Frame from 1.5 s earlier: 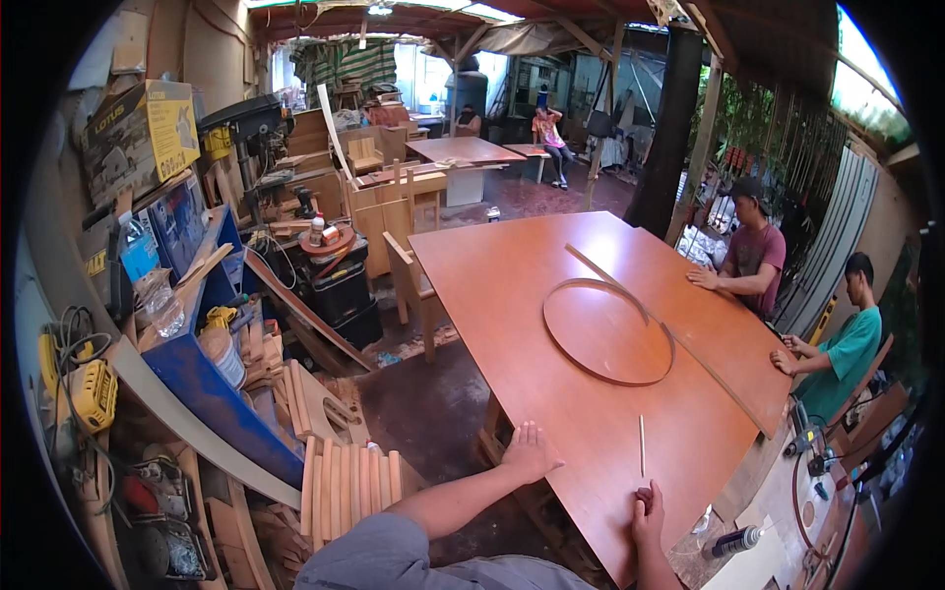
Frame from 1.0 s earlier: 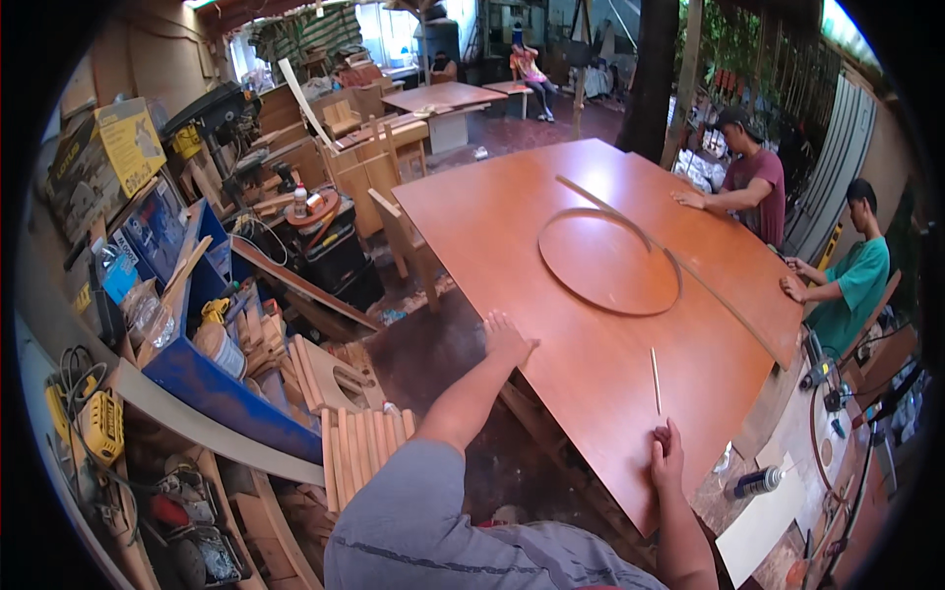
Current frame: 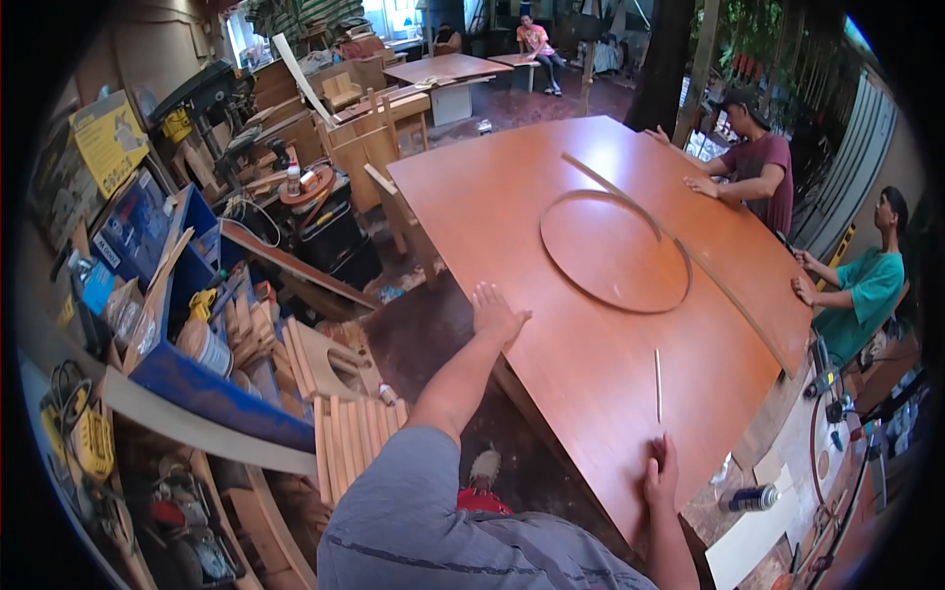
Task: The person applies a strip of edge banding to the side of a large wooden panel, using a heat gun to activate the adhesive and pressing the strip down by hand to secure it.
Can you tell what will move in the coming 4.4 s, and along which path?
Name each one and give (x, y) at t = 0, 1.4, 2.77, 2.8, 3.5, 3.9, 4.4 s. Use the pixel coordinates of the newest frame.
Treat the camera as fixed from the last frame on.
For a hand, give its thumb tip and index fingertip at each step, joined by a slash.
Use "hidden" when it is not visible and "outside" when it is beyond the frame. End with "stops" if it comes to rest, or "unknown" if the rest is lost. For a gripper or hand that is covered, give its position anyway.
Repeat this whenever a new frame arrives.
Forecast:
left hand: (526, 300)/(490, 274) (529, 265)/(512, 242) (576, 353)/(569, 323) (573, 354)/(568, 325) (526, 347)/(514, 321) (502, 324)/(496, 307) (497, 310)/(489, 292)
right hand: (650, 454)/(665, 432) (679, 458)/(700, 446) stops

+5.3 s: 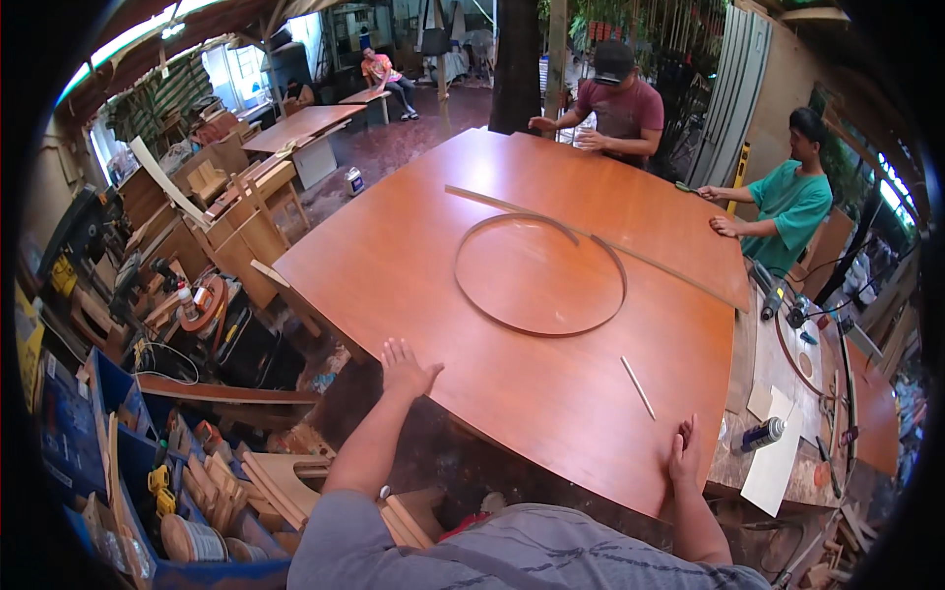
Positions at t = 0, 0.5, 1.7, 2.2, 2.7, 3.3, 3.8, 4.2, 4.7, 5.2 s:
left hand: (441, 365)/(406, 341) (561, 427)/(545, 390) (430, 329)/(406, 309) (536, 384)/(521, 351) (374, 300)/(362, 282) (357, 284)/(341, 266) (320, 259)/(305, 250) (331, 271)/(320, 256) (295, 263)/(280, 263) (377, 256)/(361, 242)
right hand: (678, 434)/(695, 413) (683, 433)/(698, 414) (689, 428)/(702, 411) (645, 423)/(652, 395) (548, 385)/(563, 356) (585, 388)/(606, 373) (589, 384)/(611, 372) (584, 370)/(603, 358) (585, 377)/(604, 364) (574, 380)/(594, 363)

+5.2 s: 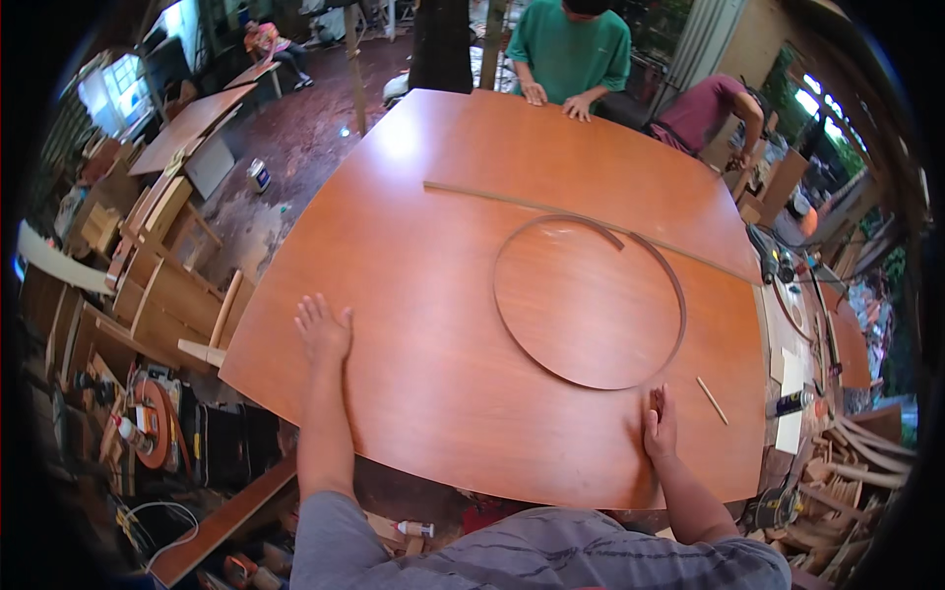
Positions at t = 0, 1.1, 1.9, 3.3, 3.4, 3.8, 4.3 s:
thin pale wooden stick: (712, 400) (712, 400) (706, 396) (569, 298) stops
left hand: (354, 308)/(322, 292) (614, 442)/(600, 412) (705, 418)/(710, 404) (683, 373)/(665, 345) (706, 355)/(690, 328) (766, 383)/(763, 362) (748, 469)/(756, 448)
right hand: (651, 407)/(664, 383) (713, 452)/(714, 428) (790, 470)/(789, 452) (787, 484)/(786, 466) (783, 491)/(782, 474) (780, 523)/(778, 511) (785, 512)/(781, 495)

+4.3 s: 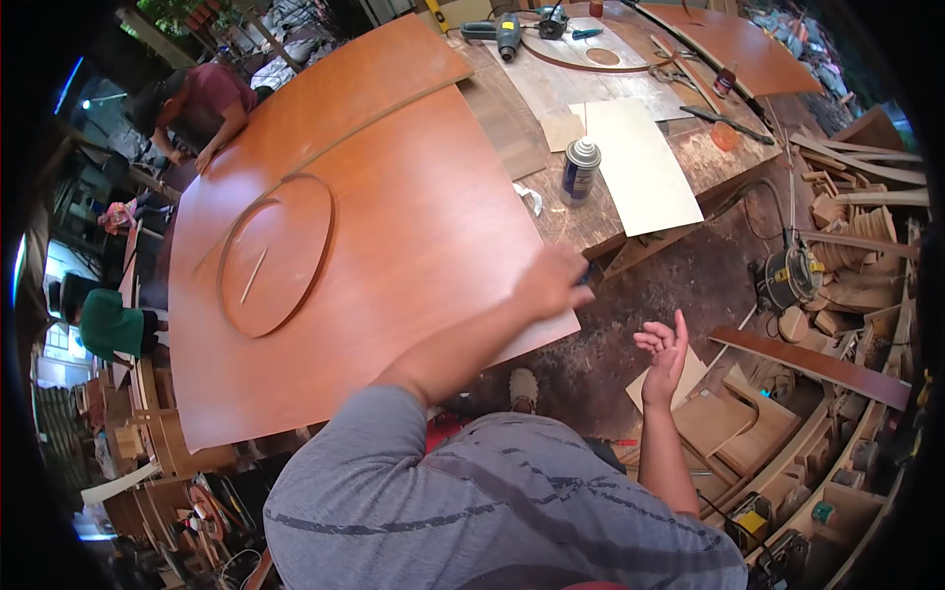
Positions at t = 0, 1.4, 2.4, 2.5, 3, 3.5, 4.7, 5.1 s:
left hand: (583, 293)/(584, 257) (392, 374)/(368, 347) (358, 368)/(326, 351) (330, 373)/(301, 360) (244, 390)/(226, 392) (273, 427)/(241, 401) (275, 430)/(251, 392) (281, 429)/(252, 395)
right hand: (676, 346)/(678, 308) (603, 288)/(591, 238) (489, 259)/(490, 230) (493, 258)/(496, 227) (514, 244)/(522, 215) (516, 240)/(530, 213) (539, 231)/(553, 206) (534, 232)/(548, 206)

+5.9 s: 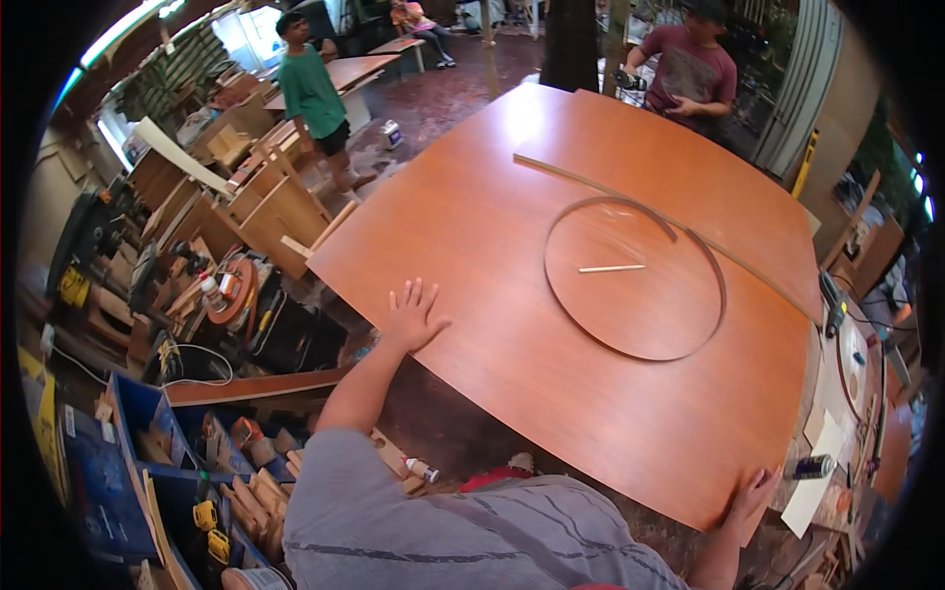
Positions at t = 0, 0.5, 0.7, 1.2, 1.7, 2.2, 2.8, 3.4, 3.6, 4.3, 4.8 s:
left hand: (454, 323)/(439, 284) (606, 455)/(618, 417) (598, 466)/(618, 448) (379, 298)/(365, 288) (618, 453)/(631, 419) (472, 300)/(463, 271) (383, 235)/(370, 217) (543, 380)/(546, 336) (594, 423)/(605, 378) (724, 534)/(751, 511) (727, 534)/(750, 510)
right hand: (762, 468)/(778, 462) (764, 463)/(780, 458) (763, 466)/(779, 461) (767, 461)/(782, 455) (764, 470)/(783, 464) (740, 460)/(754, 461) (588, 385)/(617, 378) (737, 517)/(752, 520) (747, 582)/outside outside (705, 572)/(711, 572)

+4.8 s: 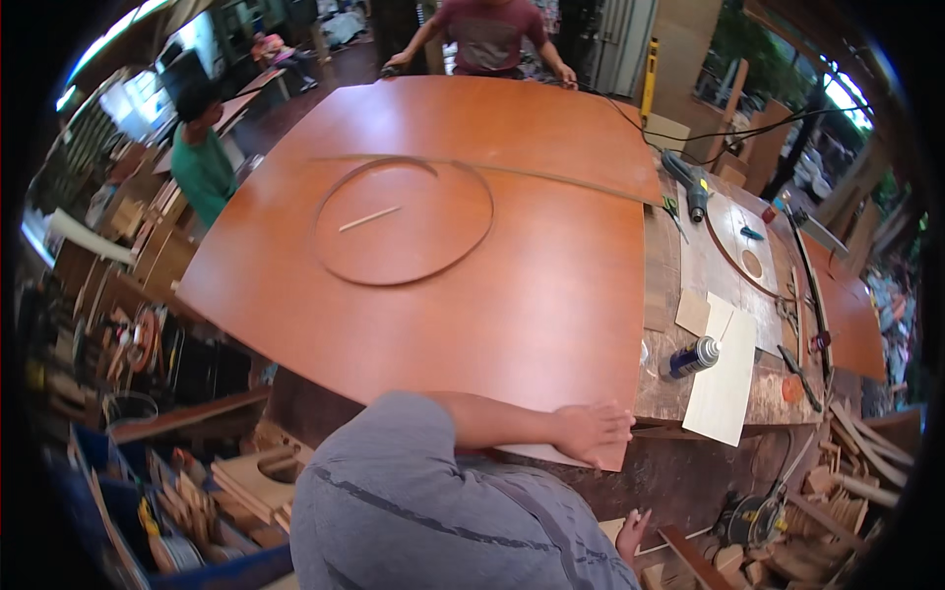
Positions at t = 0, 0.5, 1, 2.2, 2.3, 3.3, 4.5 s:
left hand: (599, 461)/(627, 429) (608, 408)/(609, 375) (573, 391)/(576, 372) (347, 293)/(325, 276) unknown
right hand: (631, 509)/(644, 507) (666, 448)/(677, 429) (618, 381)/(632, 350) (591, 362)/(610, 333) (592, 361)/(609, 333) (585, 361)/(605, 333) (569, 388)/(583, 351)

